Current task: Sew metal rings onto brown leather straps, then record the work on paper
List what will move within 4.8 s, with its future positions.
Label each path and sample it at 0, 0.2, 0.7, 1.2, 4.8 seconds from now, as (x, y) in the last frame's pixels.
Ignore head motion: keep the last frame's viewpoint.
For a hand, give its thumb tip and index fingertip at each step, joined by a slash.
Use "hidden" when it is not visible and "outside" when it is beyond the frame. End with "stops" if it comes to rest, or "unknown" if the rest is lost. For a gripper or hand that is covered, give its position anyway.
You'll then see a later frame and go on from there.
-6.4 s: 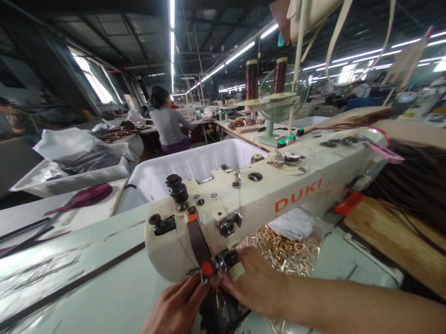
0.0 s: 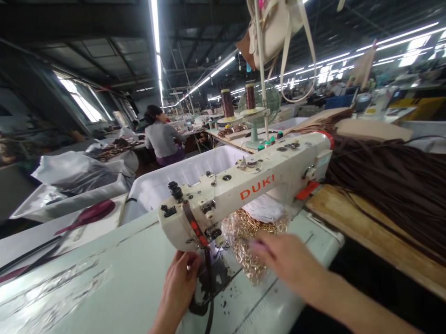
brown leather strap with metal clasp: (208, 306) (209, 308) (206, 310) (207, 313) (224, 284)
pink thread snips: (259, 247) (218, 254) (231, 259) hidden (239, 268)
left hand: (198, 257)/(198, 264) (197, 257)/(197, 264) (190, 264)/(188, 262) (203, 303)/(210, 265) (215, 295)/(220, 271)
right hand: (259, 237)/(266, 243) (214, 268)/(226, 265) (223, 264)/(238, 259) (212, 251)/(219, 244) (227, 273)/(230, 269)

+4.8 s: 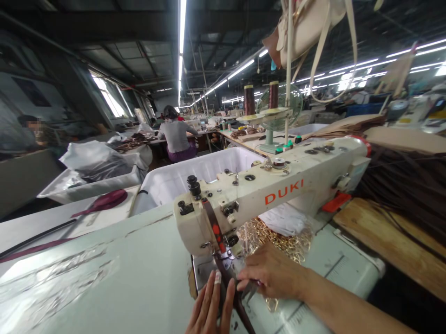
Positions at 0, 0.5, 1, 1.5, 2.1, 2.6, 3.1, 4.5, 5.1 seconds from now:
brown leather strap with metal clasp: (235, 299) (238, 307) (240, 312) (239, 308) (241, 311) (239, 312) (239, 306) (239, 307) (228, 279)
left hand: (222, 309)/(231, 282) outside/(234, 284) outside/(236, 287) outside/(235, 288) outside/(234, 287) (223, 318)/(234, 288) outside/(236, 291) outside/(235, 294) (225, 291)/(226, 276)
right hand: (240, 287)/(243, 282) (244, 282)/(245, 280) (243, 290)/(243, 286) (242, 291)/(245, 287) (244, 293)/(240, 288) (242, 293)/(246, 290) (242, 294)/(243, 289) (242, 295)/(244, 289) (242, 294)/(249, 290)

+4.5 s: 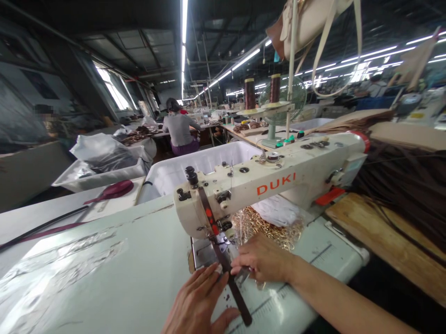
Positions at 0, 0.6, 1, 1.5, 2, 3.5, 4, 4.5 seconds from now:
brown leather strap with metal clasp: (232, 284) (224, 261) (214, 245) (214, 243) hidden (200, 279) (195, 289) (207, 294)
left hand: (236, 314)/(229, 274) (220, 271)/(222, 259) (210, 248)/(213, 247) (209, 242)/(213, 237) unknown
right hand: (235, 275)/(238, 271) (235, 274)/(242, 271) (236, 273)/(241, 272) (234, 272)/(242, 270) (234, 273)/(237, 271) (234, 272)/(239, 268) outside unknown

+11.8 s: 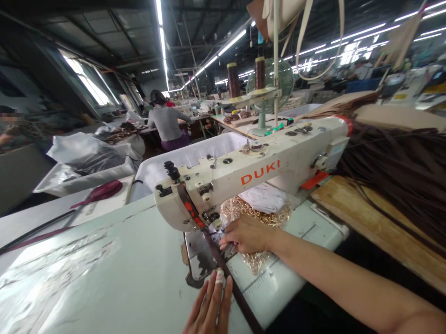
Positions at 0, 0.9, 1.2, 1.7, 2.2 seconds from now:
brown leather strap with metal clasp: (231, 283) (222, 262) (217, 254) (211, 246) (205, 233)

